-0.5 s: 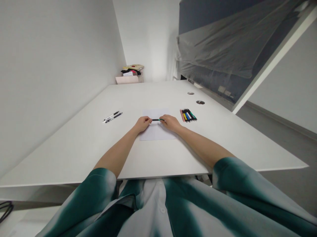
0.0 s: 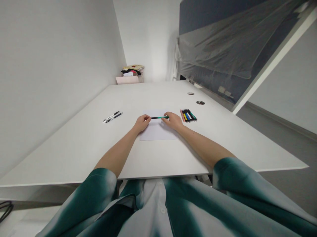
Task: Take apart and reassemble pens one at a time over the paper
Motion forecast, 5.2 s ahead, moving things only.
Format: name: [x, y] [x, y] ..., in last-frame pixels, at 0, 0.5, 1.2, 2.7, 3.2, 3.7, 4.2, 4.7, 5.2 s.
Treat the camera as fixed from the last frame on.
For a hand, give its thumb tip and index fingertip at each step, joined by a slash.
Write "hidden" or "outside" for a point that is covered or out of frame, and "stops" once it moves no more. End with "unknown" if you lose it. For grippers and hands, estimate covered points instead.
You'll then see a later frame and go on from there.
green pen with black grip: [159, 118] [160, 116] [164, 114] [170, 115] [166, 117] [162, 117] [161, 115] [159, 118] [156, 123]
left hand: [150, 119]/[150, 120] [151, 122]/[152, 121] [155, 121]/[156, 121] [151, 125]/[151, 122] [156, 123]/[157, 122] [152, 122]/[153, 122] [151, 120]/[152, 120] [149, 120]/[150, 120] [148, 121]/[150, 120]
right hand: [162, 119]/[163, 117] [169, 109]/[168, 111] [161, 113]/[161, 115] [164, 118]/[164, 120] [158, 119]/[159, 120] [170, 108]/[166, 114] [169, 108]/[165, 113] [165, 111]/[163, 117] [158, 127]/[156, 124]

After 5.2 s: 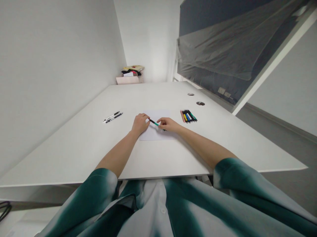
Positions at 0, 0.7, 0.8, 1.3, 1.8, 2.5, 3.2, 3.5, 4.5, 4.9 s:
green pen with black grip: [157, 124] [171, 113] [175, 112] [179, 114] [181, 114] [182, 117] stops
black pen: [115, 117] [115, 117] [115, 117] [115, 117] [115, 117] [115, 117] [115, 117] [115, 117] [121, 116] [124, 117]
left hand: [149, 121]/[150, 120] [149, 120]/[148, 111] [149, 120]/[148, 111] [149, 121]/[149, 116] [149, 121]/[149, 117] [149, 123]/[148, 120] [149, 123]/[148, 121] [147, 123]/[146, 120] [122, 118]/[117, 115] [122, 120]/[122, 117]
right hand: [158, 127]/[156, 124] [169, 117]/[169, 114] [174, 116]/[174, 113] [180, 116]/[179, 116] [181, 117]/[181, 115] [165, 121]/[164, 119] stops

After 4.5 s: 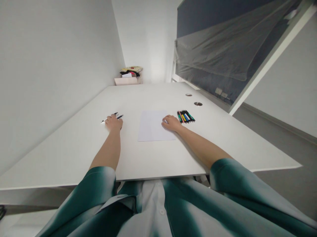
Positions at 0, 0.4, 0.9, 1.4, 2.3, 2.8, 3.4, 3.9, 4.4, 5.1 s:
black pen: [119, 117] [122, 118] [133, 115] [154, 117] stops
left hand: [120, 119]/[115, 116] [120, 121]/[120, 118] [132, 118]/[136, 117] [149, 122]/[150, 114] [147, 119]/[147, 121] [146, 117]/[145, 118] stops
right hand: [163, 123]/[163, 121] [163, 123]/[163, 121] [162, 123]/[162, 121] [160, 120]/[159, 113] [160, 120]/[158, 119] [163, 119]/[163, 117] [164, 118]/[164, 116] [163, 119]/[164, 117] [163, 118]/[164, 117] [163, 116]/[164, 117]

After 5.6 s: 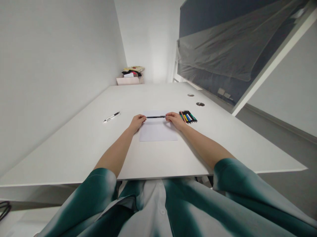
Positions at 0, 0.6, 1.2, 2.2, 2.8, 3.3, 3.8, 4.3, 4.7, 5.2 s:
right hand: [165, 118]/[166, 116] [165, 118]/[165, 116] [164, 116]/[166, 118] [164, 115]/[166, 118] [164, 113]/[166, 119] [164, 114]/[167, 118] [163, 120]/[162, 122] [161, 119]/[164, 126] [161, 119]/[163, 125] [161, 121]/[159, 120]

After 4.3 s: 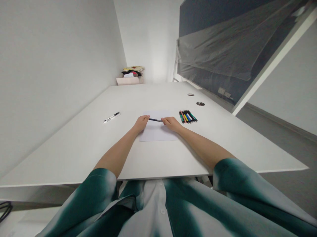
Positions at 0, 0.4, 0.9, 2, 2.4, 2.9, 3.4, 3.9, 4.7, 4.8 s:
left hand: [150, 115]/[146, 122] [150, 115]/[146, 122] [150, 115]/[145, 123] [151, 117]/[148, 124] [151, 121]/[151, 120] [152, 121]/[153, 120] [152, 122]/[152, 121] [146, 120]/[146, 120] [147, 121]/[146, 121] [148, 122]/[147, 123]
right hand: [161, 119]/[164, 126] [161, 119]/[163, 125] [161, 121]/[158, 120] [161, 122]/[158, 120] [161, 121]/[160, 122] [163, 123]/[161, 121] [163, 123]/[161, 121] [164, 122]/[162, 121] stops

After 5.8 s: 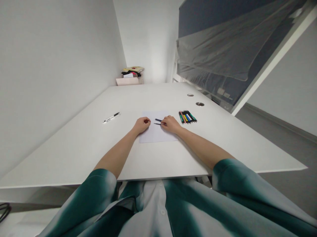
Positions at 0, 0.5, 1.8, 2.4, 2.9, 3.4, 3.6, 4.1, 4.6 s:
left hand: [150, 123]/[151, 123] [158, 125]/[158, 124] [150, 123]/[149, 123] [149, 125]/[149, 125] [145, 122]/[145, 122] [142, 122]/[142, 122] [142, 122]/[142, 121] [142, 122]/[142, 122] [154, 125]/[156, 121]
right hand: [162, 125]/[160, 125] [157, 125]/[156, 124] [161, 124]/[160, 125] [159, 127]/[159, 127] [164, 120]/[162, 121] [167, 120]/[166, 121] stops

